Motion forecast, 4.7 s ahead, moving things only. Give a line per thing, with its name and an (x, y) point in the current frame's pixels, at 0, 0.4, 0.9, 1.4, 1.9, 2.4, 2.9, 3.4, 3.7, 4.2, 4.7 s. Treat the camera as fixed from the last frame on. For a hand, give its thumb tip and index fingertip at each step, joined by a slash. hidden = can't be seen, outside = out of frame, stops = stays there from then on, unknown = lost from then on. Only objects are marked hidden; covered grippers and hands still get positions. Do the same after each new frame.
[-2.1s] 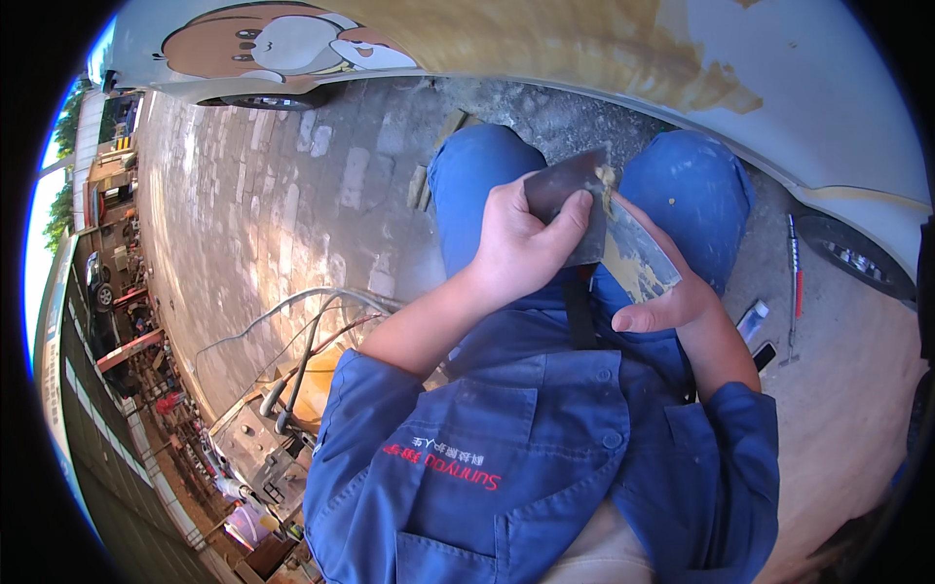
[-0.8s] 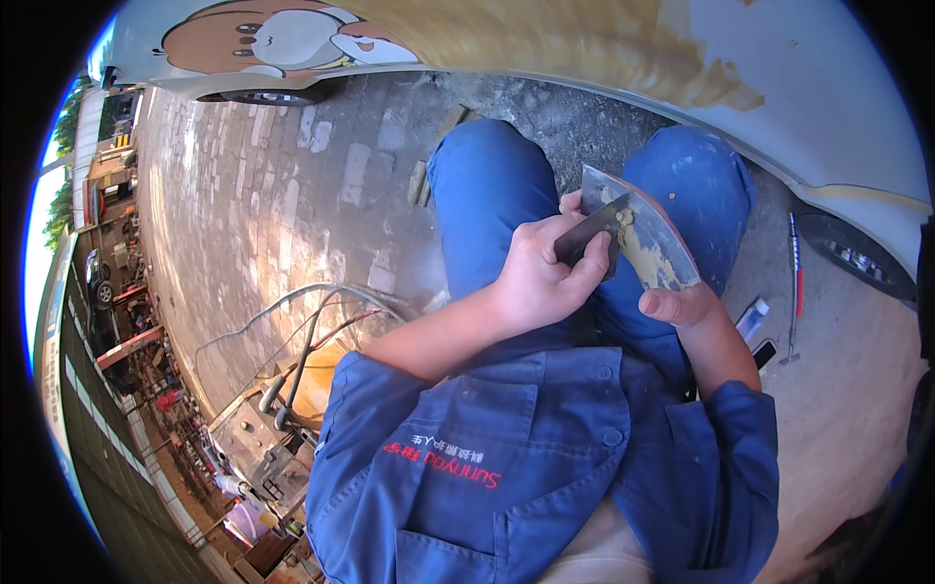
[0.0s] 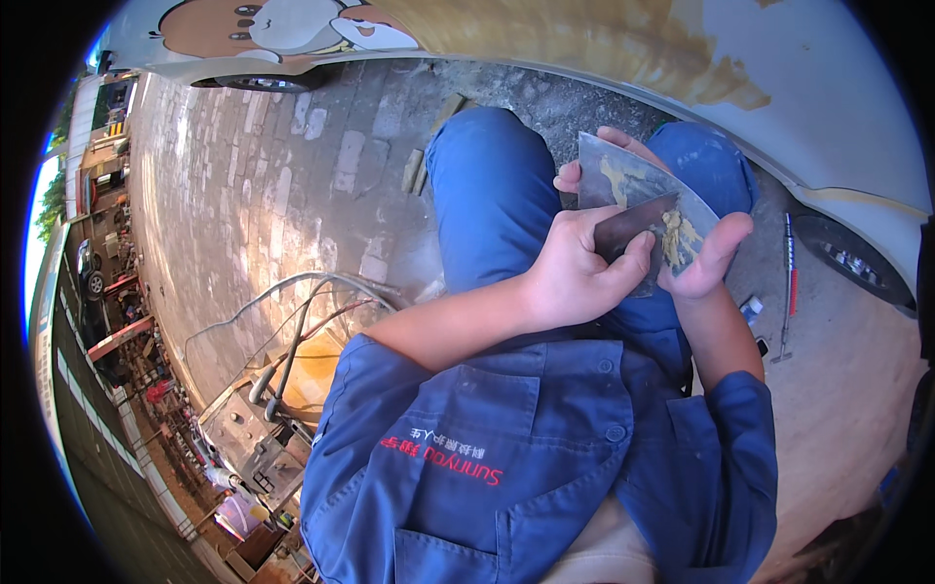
metal scraper with a lump of putty on its edge: (637, 228) (644, 221) (596, 178) (601, 181) (624, 225) (544, 169) (599, 239) (565, 176) (622, 222) (562, 183) (663, 253)
metal scraper smeared with putty: (646, 207) (642, 192) (658, 222) (660, 230) (656, 251) (634, 213) (651, 229) (662, 221) (674, 246) (659, 234) (581, 202)
left hand: (652, 239)/(659, 231) (649, 229)/(650, 230) (627, 203)/(631, 202) (622, 202)/(620, 208) (630, 237)/(644, 220) (528, 144)/(570, 136) (595, 218)/(630, 213) (576, 165)/(585, 152) (628, 228)/(634, 218) (583, 174)/(591, 164) (667, 260)/(671, 255)

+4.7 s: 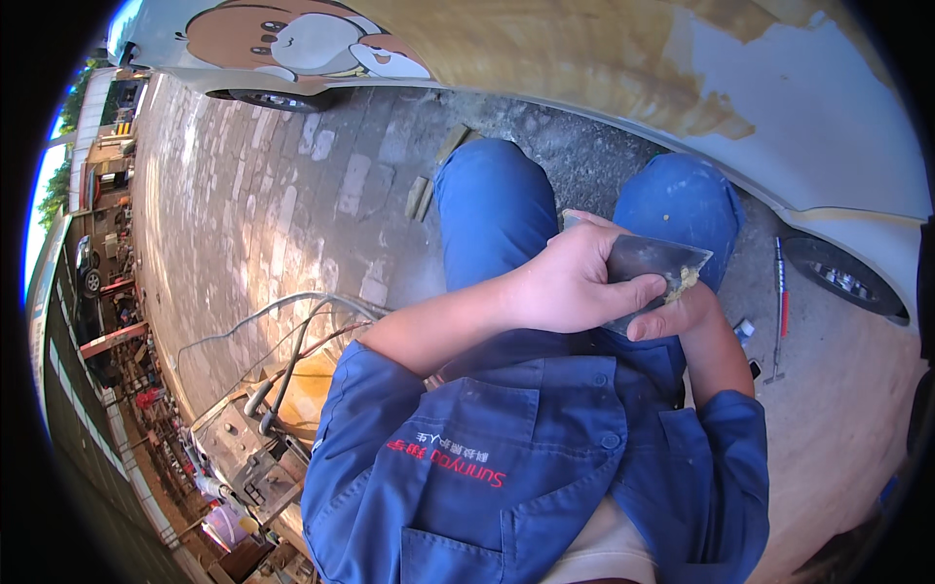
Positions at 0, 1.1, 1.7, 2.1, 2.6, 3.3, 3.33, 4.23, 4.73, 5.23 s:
metal scraper with a lump of putty on its edge: (653, 272) (575, 230) (562, 202) (577, 214) (560, 194) (600, 231) (599, 231) (555, 218) (569, 245) (587, 258)
metal scraper smeared with putty: (579, 226) (621, 227) (642, 243) (649, 244) (658, 203) (649, 262) (649, 263) (637, 272) (632, 290) (641, 297)
left hand: (656, 277)/(660, 273) (564, 200)/(602, 208) (567, 188)/(569, 174) (599, 214)/(601, 203) (545, 180)/(570, 163) (600, 216)/(616, 201) (602, 219)/(618, 203) (557, 206)/(556, 188) (585, 241)/(591, 239) (607, 271)/(612, 262)
right hand: (634, 338)/(585, 221) (628, 262)/(610, 195) (670, 298)/(618, 194) (662, 280)/(624, 200) (687, 218)/(653, 181) (711, 267)/(589, 214) (713, 272)/(590, 216) (631, 345)/(613, 215) (597, 354)/(615, 218) (602, 352)/(614, 221)

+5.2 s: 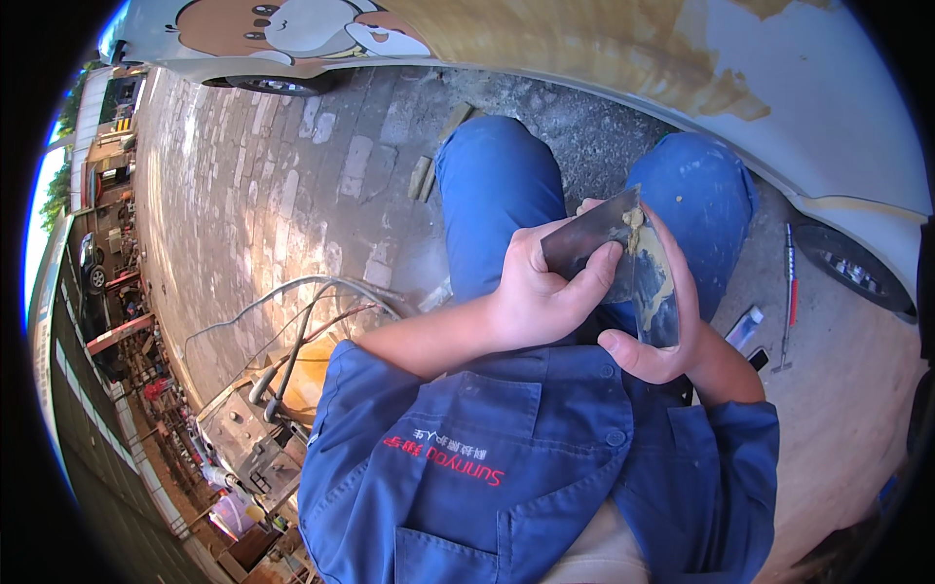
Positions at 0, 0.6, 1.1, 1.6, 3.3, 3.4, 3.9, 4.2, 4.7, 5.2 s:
metal scraper with a lump of putty on its edge: (596, 241) (596, 245) (619, 254) (605, 230) (653, 259) (653, 254) (662, 246) (654, 236) (650, 230) (658, 250)
metal scraper smeared with putty: (653, 283) (655, 288) (658, 280) (658, 280) (656, 239) (655, 234) (657, 219) (672, 232) (660, 210) (653, 208)
left hand: (618, 255)/(622, 245) (623, 264)/(631, 252) (635, 275)/(630, 274) (618, 242)/(617, 239) (652, 274)/(639, 274) (644, 264)/(635, 264) (664, 276)/(649, 280) (667, 265)/(655, 273) (664, 260)/(664, 260) (662, 263)/(651, 267)
right hand: (611, 341)/(625, 202) (622, 350)/(607, 210) (625, 359)/(607, 205) (622, 356)/(628, 208) (700, 359)/(606, 185) (704, 357)/(609, 182) (777, 339)/(621, 161) (798, 329)/(626, 148) (801, 302)/(628, 144) (800, 300)/(630, 137)

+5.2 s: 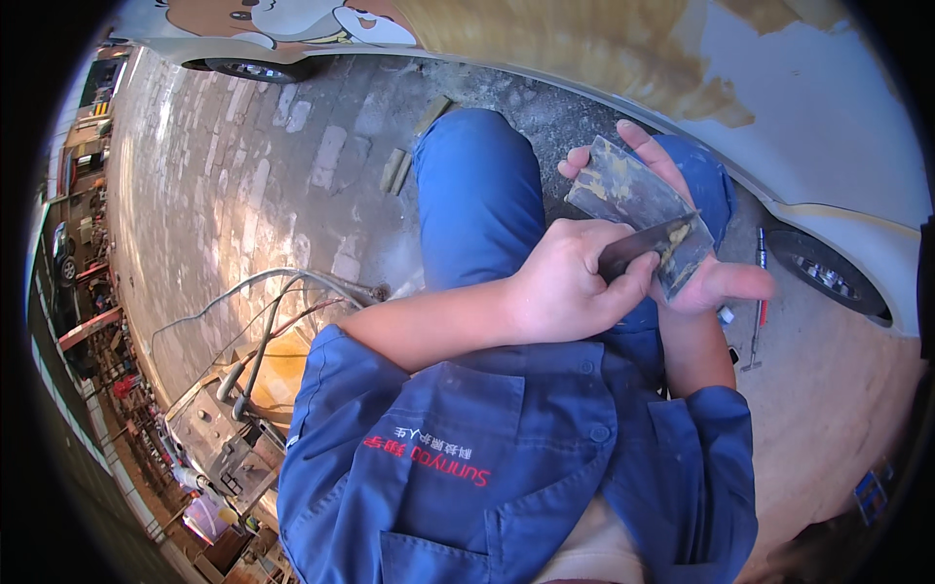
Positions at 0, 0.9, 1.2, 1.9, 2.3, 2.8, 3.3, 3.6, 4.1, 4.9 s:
metal scraper with a lump of putty on its edge: (643, 247) (633, 229) (609, 206) (586, 238) (589, 262) (573, 154) (569, 161) (598, 206) (603, 225) (627, 281)
metal scraper smeared with putty: (641, 206) (669, 256) (660, 272) (651, 205) (663, 204) (660, 202) (639, 189) (650, 238) (644, 273) (653, 283)
left hand: (646, 260)/(635, 264) (651, 261)/(656, 251) (631, 225)/(640, 219) (593, 260)/(610, 239) (582, 268)/(602, 262) (568, 138)/(588, 123) (574, 150)/(581, 129) (612, 211)/(620, 183) (617, 241)/(626, 223) (629, 288)/(630, 281)
right hand: (782, 298)/(621, 135) (783, 306)/(617, 150) (750, 344)/(593, 177) (616, 262)/(652, 130) (633, 243)/(667, 124) (700, 197)/(668, 127) (638, 227)/(649, 166) (613, 278)/(618, 187) (621, 308)/(614, 209) (593, 339)/(606, 234)

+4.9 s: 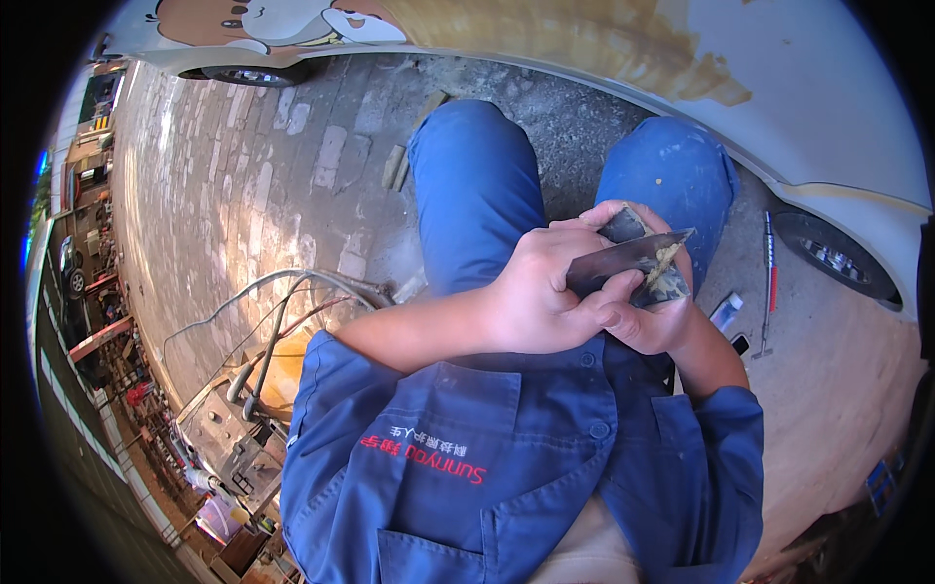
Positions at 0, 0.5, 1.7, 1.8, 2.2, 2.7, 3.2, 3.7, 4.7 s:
metal scraper with a lump of putty on its edge: (624, 264) (590, 211) (637, 263) (605, 218) (643, 261) (638, 281) (604, 196) (562, 184) (611, 233)
metal scraper smeared with putty: (650, 266) (644, 264) (647, 233) (656, 248) (645, 222) (633, 235) (629, 269) (641, 264) (650, 284)
left hand: (625, 272)/(626, 265) (619, 242)/(619, 238) (632, 259)/(631, 252) (626, 249)/(627, 233) (637, 258)/(639, 251) (640, 283)/(640, 273) (609, 212)/(617, 195) (586, 189)/(587, 166) (612, 233)/(615, 230)
right hand: (590, 325)/(599, 216) (593, 338)/(613, 201) (644, 341)/(605, 186) (643, 343)/(614, 175) (659, 332)/(615, 175) (677, 330)/(602, 163) (723, 224)/(589, 176) (620, 361)/(610, 179) (624, 353)/(609, 194)

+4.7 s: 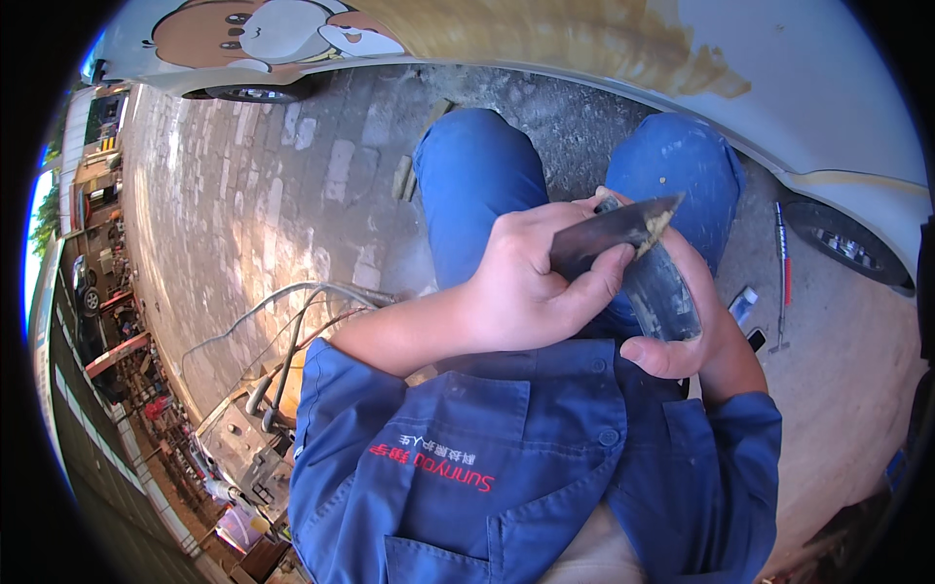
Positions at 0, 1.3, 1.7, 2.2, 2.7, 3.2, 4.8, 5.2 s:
metal scraper with a lump of putty on its edge: (614, 237) (602, 218) (640, 256) (632, 227) (660, 272) (672, 278) (615, 213) (571, 162)
metal scraper smeared with putty: (656, 286) (659, 262) (645, 235) (659, 285) (614, 225) (614, 222) (723, 139) (732, 159)
left hand: (615, 237)/(618, 234) (614, 243)/(618, 234) (632, 255)/(631, 247) (642, 253)/(645, 241) (653, 282)/(653, 273) (665, 278)/(659, 267) (600, 204)/(637, 187) (547, 139)/(606, 127)
right hand: (632, 356)/(610, 197) (638, 333)/(620, 182) (648, 358)/(607, 175) (690, 375)/(585, 190) (673, 351)/(588, 189) (710, 352)/(589, 190) (803, 160)/(767, 88) (717, 196)/(816, 177)

